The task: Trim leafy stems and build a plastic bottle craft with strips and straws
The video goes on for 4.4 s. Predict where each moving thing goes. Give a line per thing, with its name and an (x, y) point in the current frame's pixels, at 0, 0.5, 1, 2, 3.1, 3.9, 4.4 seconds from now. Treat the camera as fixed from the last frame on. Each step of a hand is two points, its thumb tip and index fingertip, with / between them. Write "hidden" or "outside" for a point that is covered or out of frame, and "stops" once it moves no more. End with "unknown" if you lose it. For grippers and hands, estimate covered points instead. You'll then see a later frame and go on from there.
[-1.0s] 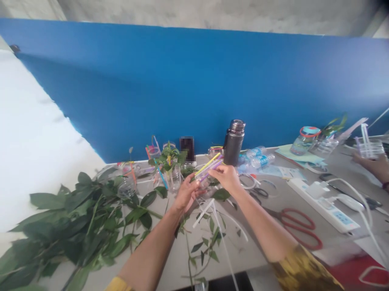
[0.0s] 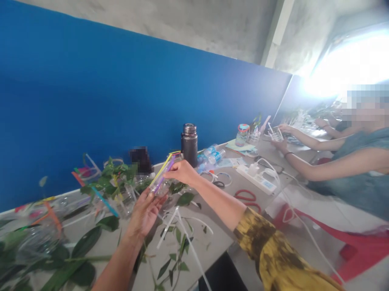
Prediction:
right hand: (162, 177)/(169, 178) (159, 173)/(162, 174) (161, 174)/(167, 178) (161, 179)/(167, 183) (160, 175)/(167, 182) (159, 176)/(165, 180) (157, 178)/(164, 181)

